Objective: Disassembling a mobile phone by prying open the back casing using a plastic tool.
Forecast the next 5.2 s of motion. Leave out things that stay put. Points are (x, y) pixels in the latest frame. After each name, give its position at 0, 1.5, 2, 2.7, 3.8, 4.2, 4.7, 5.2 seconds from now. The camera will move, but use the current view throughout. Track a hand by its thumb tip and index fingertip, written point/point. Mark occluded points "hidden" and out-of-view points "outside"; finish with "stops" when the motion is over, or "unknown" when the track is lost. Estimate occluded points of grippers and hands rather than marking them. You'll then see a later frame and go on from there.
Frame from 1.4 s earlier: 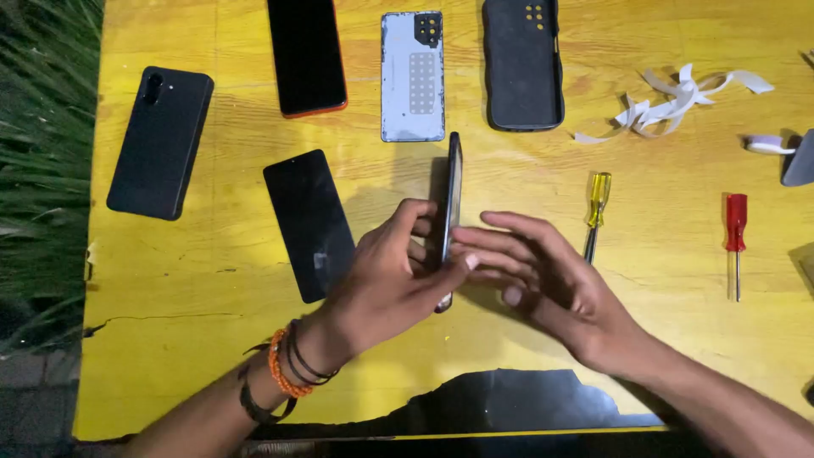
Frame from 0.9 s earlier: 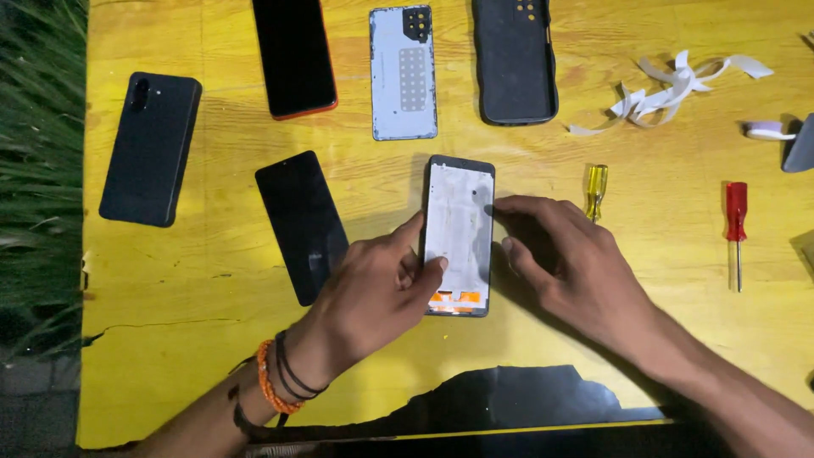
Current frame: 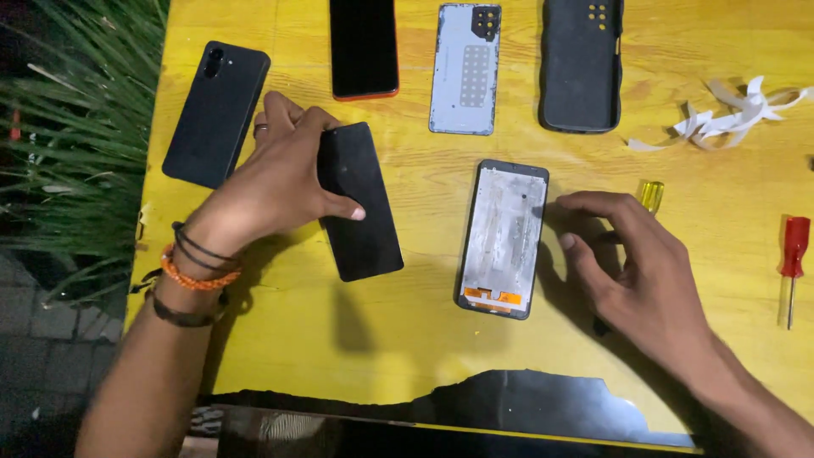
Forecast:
black phone screen panel: (359, 201) (527, 219) (520, 220) (505, 221) (511, 226) (512, 222) (507, 229) (514, 230)
left hand: (364, 218)/(334, 133) (484, 250)/(489, 165) (488, 251)/(481, 148) (488, 240)/(495, 153) (494, 250)/(483, 172) (487, 224)/(464, 153) (493, 223)/(478, 161) (499, 227)/(495, 166)
right hand: (569, 241)/(562, 211) (554, 254)/(560, 268) (546, 257)/(543, 259) (543, 266)/(543, 228) (550, 252)/(564, 190) (551, 243)/(566, 178) (538, 245)/(550, 189) (555, 228)/(534, 222)

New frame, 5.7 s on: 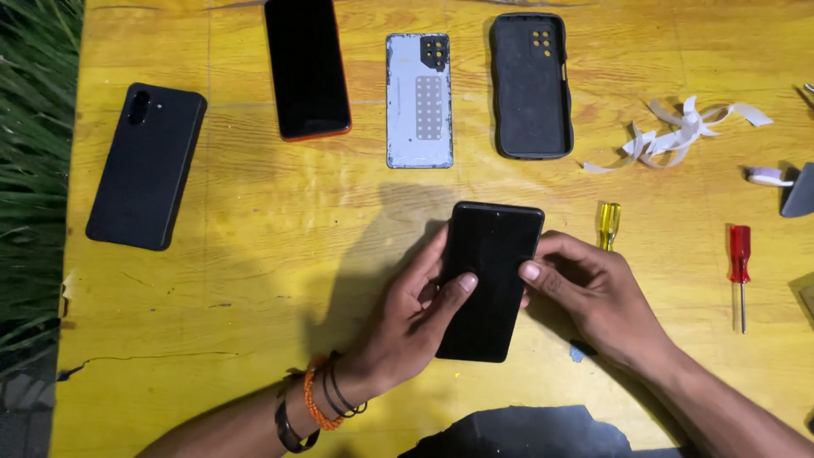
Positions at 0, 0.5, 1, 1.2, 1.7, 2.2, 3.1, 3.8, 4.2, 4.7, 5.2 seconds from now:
black phone body: (487, 281) (485, 282) (491, 280) (506, 295) (523, 247) (521, 236) (530, 232) (521, 234) (501, 251) (522, 268) (518, 312)
black phone screen panel: (487, 281) (486, 282) (490, 280) (504, 296) (520, 247) (519, 236) (530, 232) (521, 233) (503, 250) (524, 266) (518, 311)
left hand: (472, 279)/(469, 216) (475, 279)/(482, 235) (473, 284)/(476, 239) (489, 303)/(494, 267) (485, 293)/(482, 295) (490, 299)/(484, 296) (497, 317)/(469, 315) (497, 311)/(462, 321) (473, 295)/(443, 306) (495, 318)/(482, 291) (495, 318)/(460, 322)
right hand: (524, 272)/(520, 283) (523, 275)/(511, 282) (531, 282)/(511, 244) (557, 269)/(544, 279) (542, 283)/(525, 232) (522, 294)/(533, 300) (534, 294)/(534, 296) (530, 290)/(518, 302) (524, 295)/(538, 329) (541, 295)/(551, 315) (564, 267)/(586, 308)

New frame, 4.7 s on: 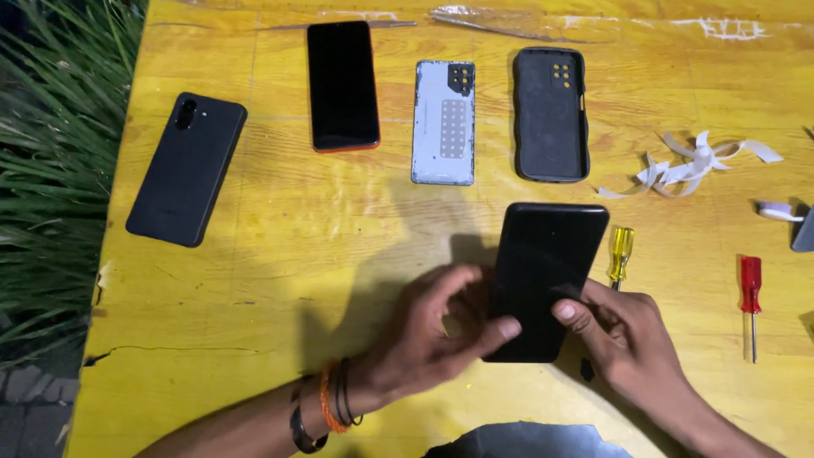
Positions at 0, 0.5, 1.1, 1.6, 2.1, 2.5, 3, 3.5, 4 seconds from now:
black phone body: (541, 281) (533, 324) (508, 357) (527, 344) (506, 295) (501, 293) (499, 292) (494, 299) (489, 301)
black phone screen panel: (541, 281) (534, 324) (509, 357) hidden hidden hidden hidden hidden hidden
left hand: (514, 327)/(501, 301) (513, 327)/(479, 329) (489, 295)/(484, 302) (521, 338)/(511, 286) (481, 280)/(484, 259) (476, 281)/(468, 239) (470, 277)/(464, 218) (463, 285)/(458, 229) (470, 184)/(429, 156)
right hand: (556, 311)/(564, 331) (580, 284)/(599, 326) (542, 330)/(511, 318) (546, 321)/(532, 280) (547, 297)/(555, 234) (537, 292)/(538, 243) (539, 281)/(531, 240) (548, 285)/(531, 247) (575, 281)/(562, 265)

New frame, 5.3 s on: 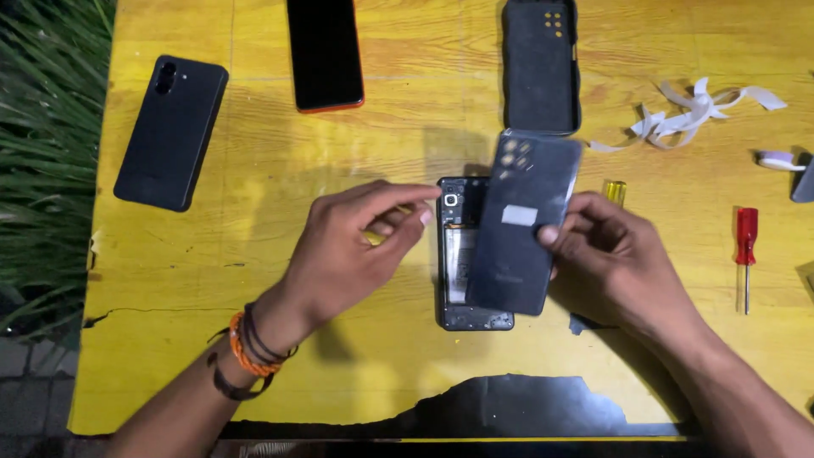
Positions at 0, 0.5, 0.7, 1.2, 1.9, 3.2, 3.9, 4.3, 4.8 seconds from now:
black phone body: (468, 253) (468, 253) (468, 253) (468, 253) (470, 250) (508, 245) (507, 206) (498, 218) (430, 268)
phone back cover: (523, 223) (490, 258) (487, 260) (484, 261) (479, 259) (509, 254) (510, 213) (500, 224) (441, 273)
left hand: (426, 222)/(439, 193) (445, 330)/(434, 181) (442, 338)/(434, 185) (447, 337)/(444, 201) (460, 312)/(443, 193) (472, 293)/(480, 257) (465, 287)/(443, 289) (464, 291)/(447, 288) (375, 213)/(377, 234)
right hand: (543, 236)/(548, 237) (503, 259)/(498, 233) (501, 262)/(508, 203) (489, 266)/(503, 199) (477, 309)/(476, 210) (539, 236)/(532, 199) (501, 268)/(492, 266) (499, 277)/(497, 284) (468, 321)/(475, 330)

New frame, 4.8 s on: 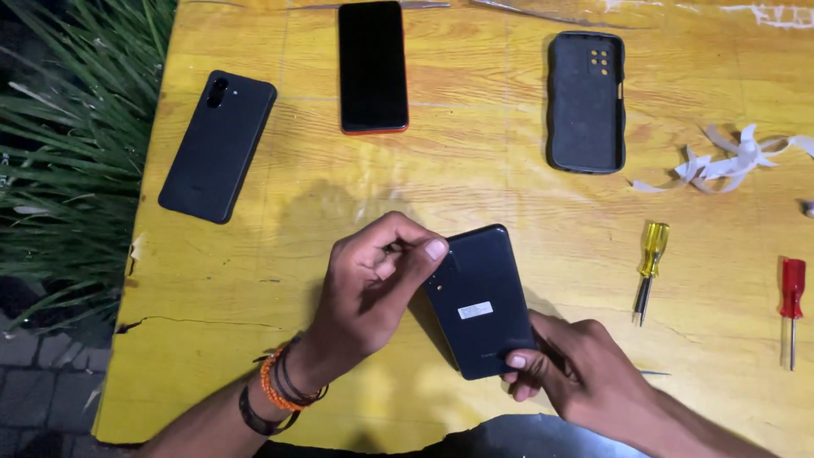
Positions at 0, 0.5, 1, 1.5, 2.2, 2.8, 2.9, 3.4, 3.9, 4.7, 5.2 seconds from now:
black phone body: (478, 303) (469, 310) (529, 253) (522, 259) (518, 251) (511, 264) (517, 267) (537, 275) (523, 275) (529, 279) (535, 288)
phone back cover: (478, 303) (469, 310) (530, 253) (522, 259) (519, 251) (512, 264) (517, 267) (537, 275) (523, 275) (529, 279) (535, 288)
left hand: (438, 249)/(436, 268) (447, 245)/(455, 244) (499, 307)/(480, 312) (503, 315)/(478, 322) (498, 325)/(487, 321) (501, 329)/(488, 330) (502, 329)/(485, 337) (498, 340)/(490, 325) (502, 334)/(504, 311) (499, 334)/(487, 328) (503, 333)/(486, 338)
right hand: (509, 357)/(515, 366) (519, 362)/(531, 373) (556, 310)/(520, 303) (549, 306)/(520, 311) (548, 322)/(538, 331) (533, 343)/(549, 369) (532, 345)/(546, 367) (561, 316)/(546, 331) (542, 333)/(549, 368) (548, 341)/(571, 367) (548, 358)/(581, 378)

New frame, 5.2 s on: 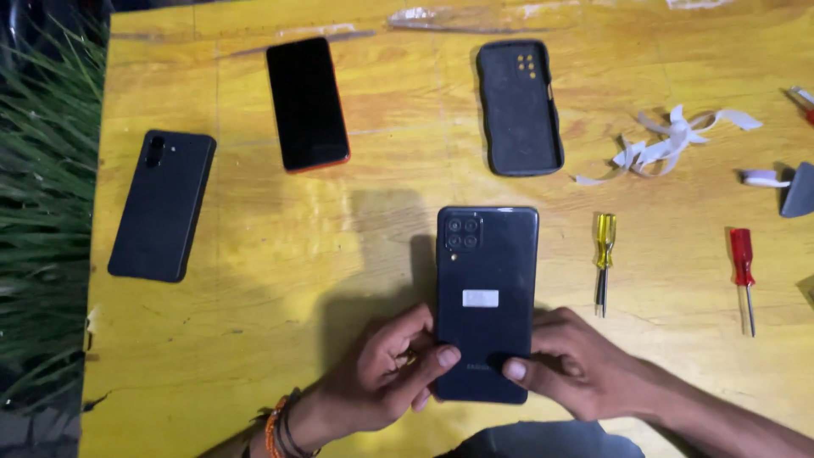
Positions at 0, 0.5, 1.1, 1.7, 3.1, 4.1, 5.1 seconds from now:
black phone body: (485, 303) (483, 307) (456, 327) (476, 334) (474, 322) (411, 201) (406, 109)
black phone screen panel: hidden hidden (456, 327) (476, 334) (474, 322) (411, 201) (406, 109)
left hand: (455, 355)/(443, 360) (448, 346)/(424, 296) (447, 347)/(451, 308) (449, 335)/(473, 321) (447, 344)/(446, 278) (450, 242)/(373, 153) (448, 117)/(380, 92)
right hand: (504, 372)/(542, 384) (503, 359)/(532, 372) (493, 368)/(496, 361) (512, 332)/(523, 348) (509, 312)/(517, 328) (526, 347)/(520, 346) (536, 329)/(531, 324)

